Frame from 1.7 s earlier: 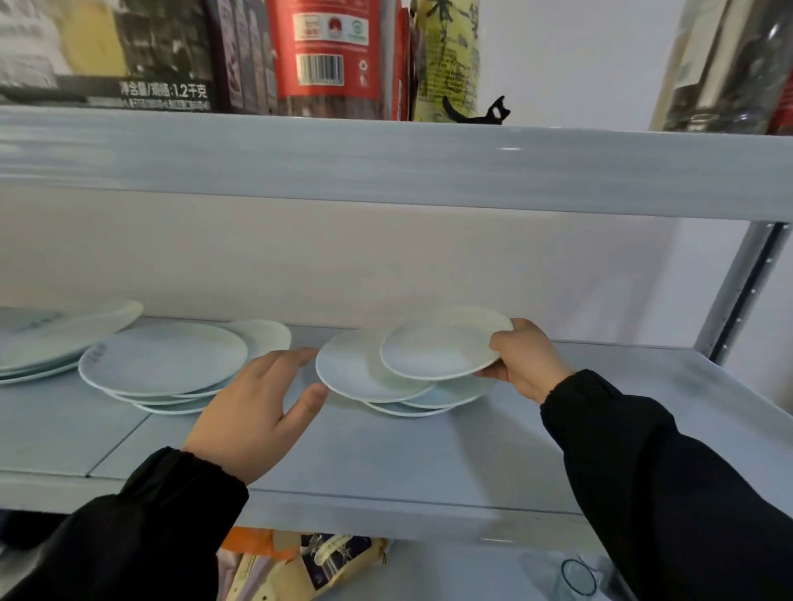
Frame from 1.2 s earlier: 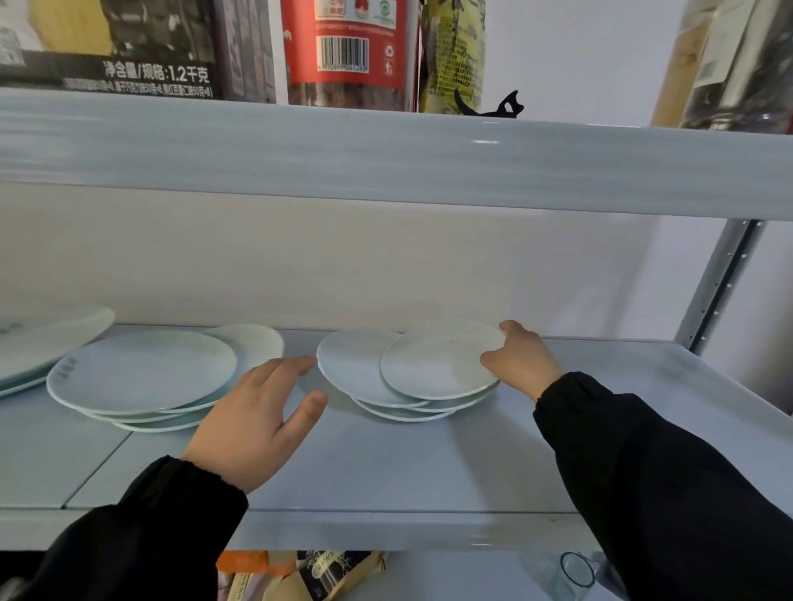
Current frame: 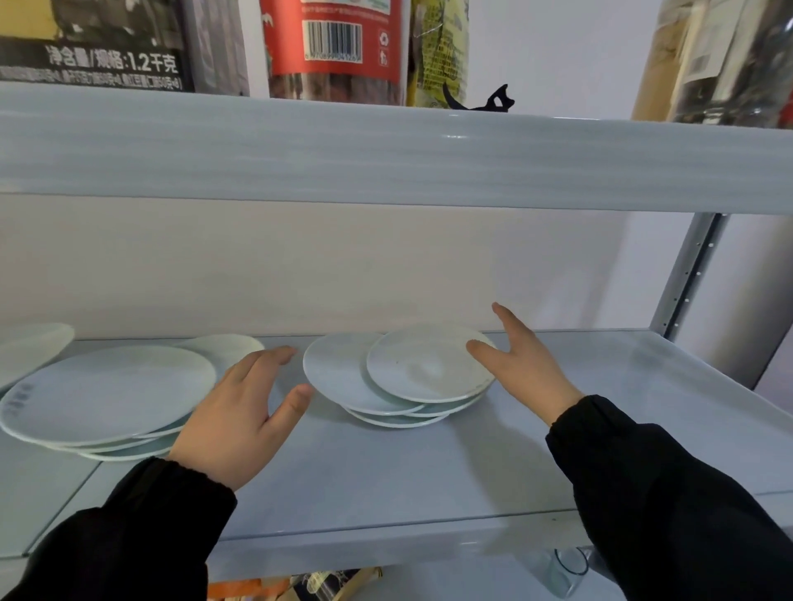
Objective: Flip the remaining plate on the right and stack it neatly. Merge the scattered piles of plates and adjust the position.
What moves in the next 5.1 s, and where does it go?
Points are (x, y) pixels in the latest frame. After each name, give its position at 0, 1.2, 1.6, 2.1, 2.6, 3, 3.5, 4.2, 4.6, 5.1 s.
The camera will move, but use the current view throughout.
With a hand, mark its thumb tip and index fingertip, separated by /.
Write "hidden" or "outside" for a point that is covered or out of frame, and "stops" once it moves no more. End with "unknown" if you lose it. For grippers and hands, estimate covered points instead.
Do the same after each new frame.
stack of white plates with lettering: (121, 398) (121, 398) (145, 397) (169, 401) (169, 409) (182, 405) (199, 406) (230, 425) (240, 422) (245, 418)
left hand: (305, 384)/(292, 348) (66, 417)/(36, 370) (71, 426)/(51, 367) (93, 457)/(98, 390) (72, 457)/(98, 398) (87, 431)/(102, 388) (81, 485)/(108, 393) (37, 525)/(95, 411) (54, 524)/(107, 417) (24, 537)/(87, 429)
right hand: (471, 341)/(494, 301) (204, 404)/(223, 352) (197, 415)/(225, 360) (194, 438)/(228, 375) (200, 444)/(234, 389) (191, 452)/(218, 382) (181, 471)/(215, 394) (173, 514)/(231, 428) (151, 520)/(222, 420) (164, 517)/(217, 421)

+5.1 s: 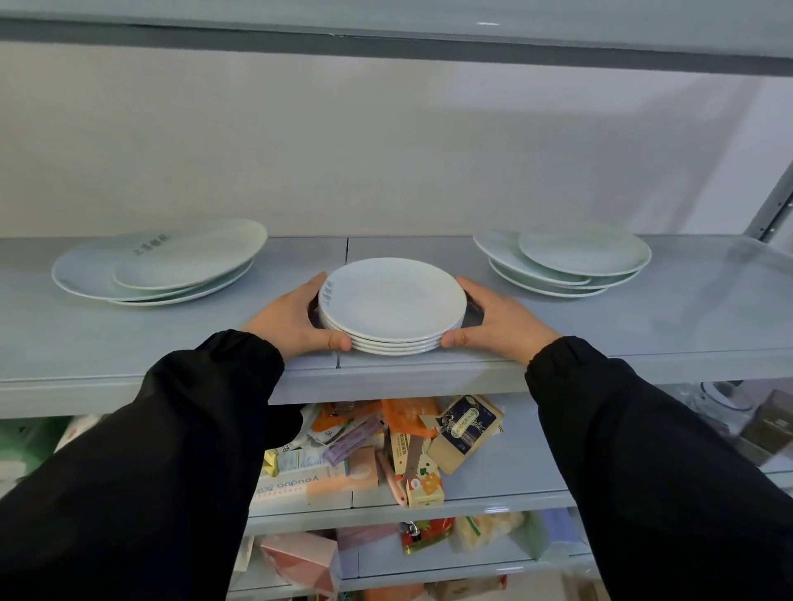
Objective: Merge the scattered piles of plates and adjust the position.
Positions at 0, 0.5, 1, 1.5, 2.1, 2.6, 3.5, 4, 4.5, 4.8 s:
small white plate: (585, 250) (585, 250) (585, 250) (585, 250) (585, 250) (581, 249) (559, 258) (561, 259) (562, 259) (565, 270)
stack of white plates: (558, 266) (558, 266) (558, 266) (558, 266) (558, 266) (573, 263) (564, 266) (568, 266) (568, 266) (572, 277)
left hand: (362, 341)/(350, 282) (357, 344)/(349, 279) (361, 351)/(337, 276) (356, 255)/(335, 222) (550, 190)/(489, 168) (524, 237)/(481, 225) (565, 295)/(515, 248) (565, 295)/(526, 249) (553, 294)/(523, 244) (571, 308)/(519, 258)
right hand: (434, 340)/(437, 282) (436, 343)/(438, 280) (433, 342)/(436, 277) (473, 316)/(483, 251) (630, 249)/(635, 193) (623, 259)/(616, 229) (603, 271)/(593, 241) (607, 288)/(594, 243) (608, 292)/(591, 243) (614, 304)/(595, 254)

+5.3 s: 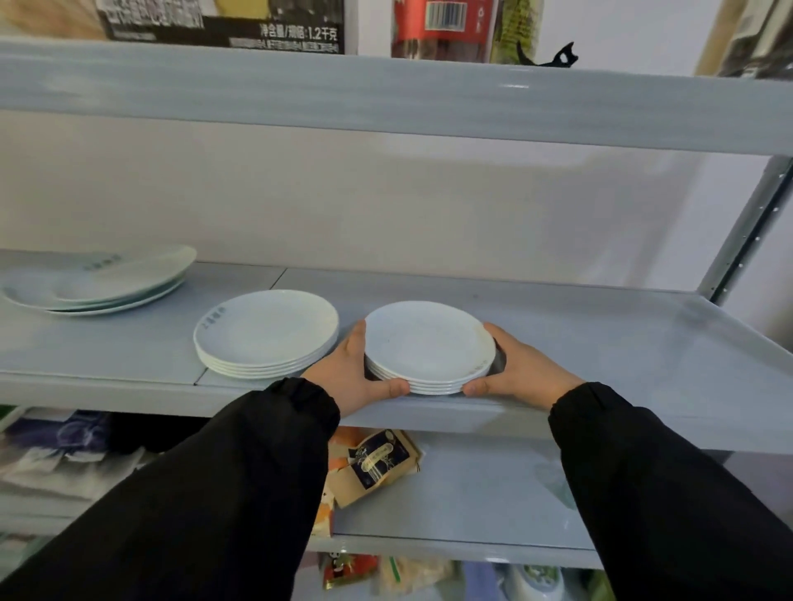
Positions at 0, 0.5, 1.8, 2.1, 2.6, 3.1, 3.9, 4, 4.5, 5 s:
small white plate: (429, 341) (421, 342) (430, 339) (430, 339) (433, 339) (431, 337) (408, 328) stops
stack of white plates: (429, 349) (420, 351) (429, 348) (429, 347) (432, 346) (431, 345) (404, 334) stops
left hand: (410, 383)/(372, 316) (394, 376)/(371, 327) (389, 374)/(369, 318) (390, 376)/(369, 319) (392, 372)/(370, 317) (396, 372)/(368, 313) (227, 305)/(204, 282) (188, 309)/(164, 285) (12, 302)/outside outside
right hand: (461, 389)/(465, 327) (451, 391)/(464, 334) (458, 388)/(473, 337) (460, 389)/(472, 338) (460, 391)/(473, 338) (460, 376)/(470, 330) (347, 298)/(352, 259) (320, 301)/(325, 263) (181, 286)/(204, 251) (112, 286)/(152, 255)

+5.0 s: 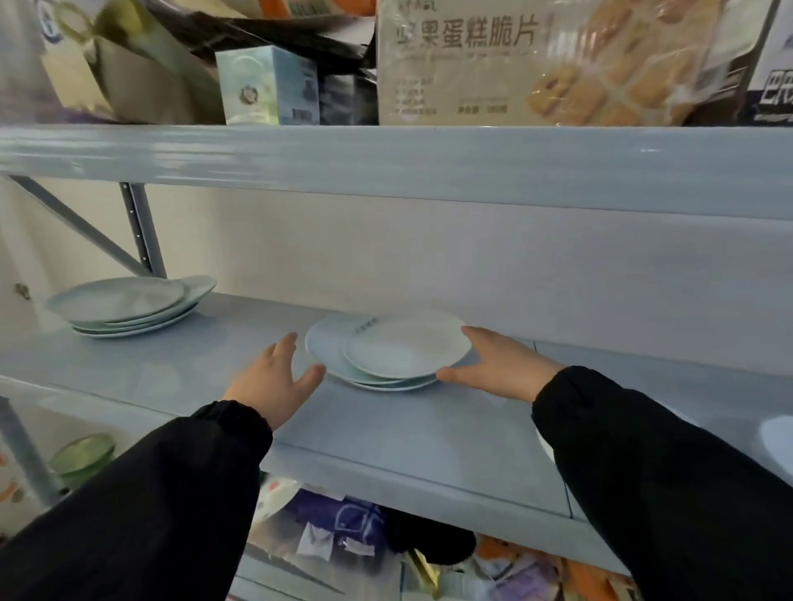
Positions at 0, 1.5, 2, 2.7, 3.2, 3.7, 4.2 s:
stack of three white plates with lettering: (388, 349) (385, 356) (384, 355) (409, 384) (420, 390) (427, 390) (430, 387)
left hand: (321, 361)/(293, 330) (363, 377)/(354, 325) (358, 379)/(353, 330) (337, 419)/(337, 364) (335, 425)/(331, 367) (329, 422)/(337, 365) (332, 427)/(339, 368)
right hand: (442, 370)/(456, 331) (392, 392)/(432, 352) (392, 391)/(434, 346) (393, 437)/(440, 383) (419, 451)/(447, 394) (413, 452)/(448, 394) (410, 453)/(449, 396)

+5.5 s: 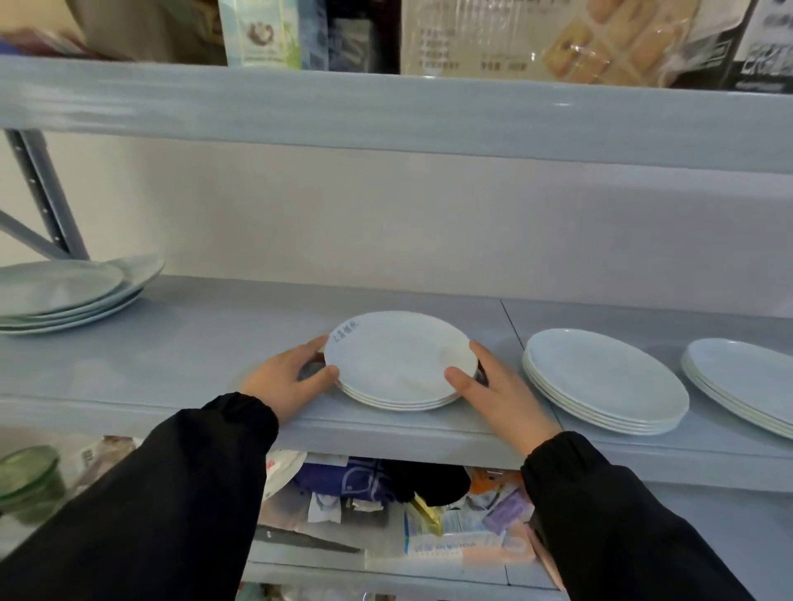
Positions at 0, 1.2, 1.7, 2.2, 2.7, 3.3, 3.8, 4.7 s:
stack of large white plates with lettering: (64, 294) (64, 294) (64, 294) (64, 294) (67, 301) (61, 301) (78, 301) (156, 315)
left hand: (337, 366)/(342, 335) (64, 319)/(72, 310) outside outside outside outside (16, 333)/(7, 303) (101, 349)/(103, 301)
right hand: (444, 368)/(458, 344) (177, 316)/(198, 262) (78, 309)/(125, 263) (107, 285)/(155, 259) (94, 307)/(115, 281) (71, 313)/(104, 279) (87, 322)/(118, 275) (172, 339)/(180, 300)

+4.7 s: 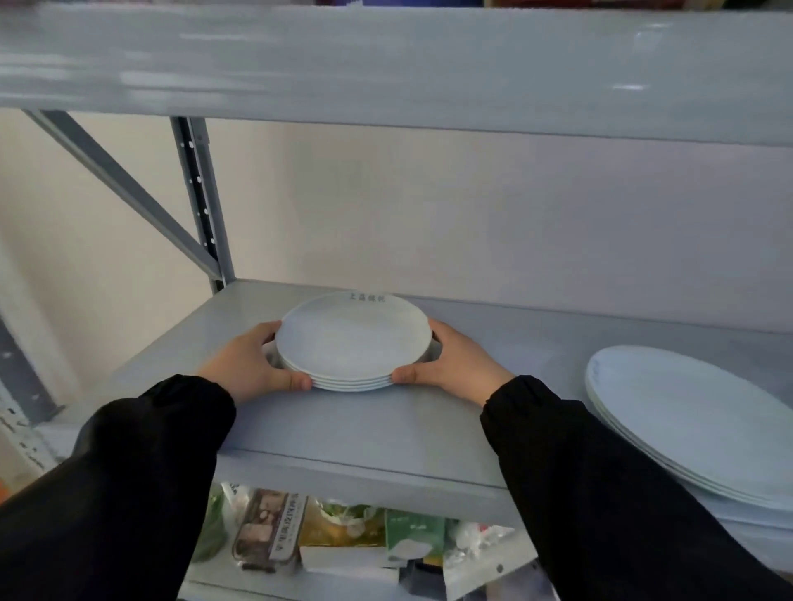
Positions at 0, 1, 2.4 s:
stack of large white plates with lettering: (354, 341) (445, 386) (441, 392)
left hand: (314, 385)/(291, 322) (394, 434)/(366, 349) (390, 437)/(373, 355)
right hand: (400, 378)/(404, 329) (499, 443)/(515, 370) (500, 447)/(511, 368)

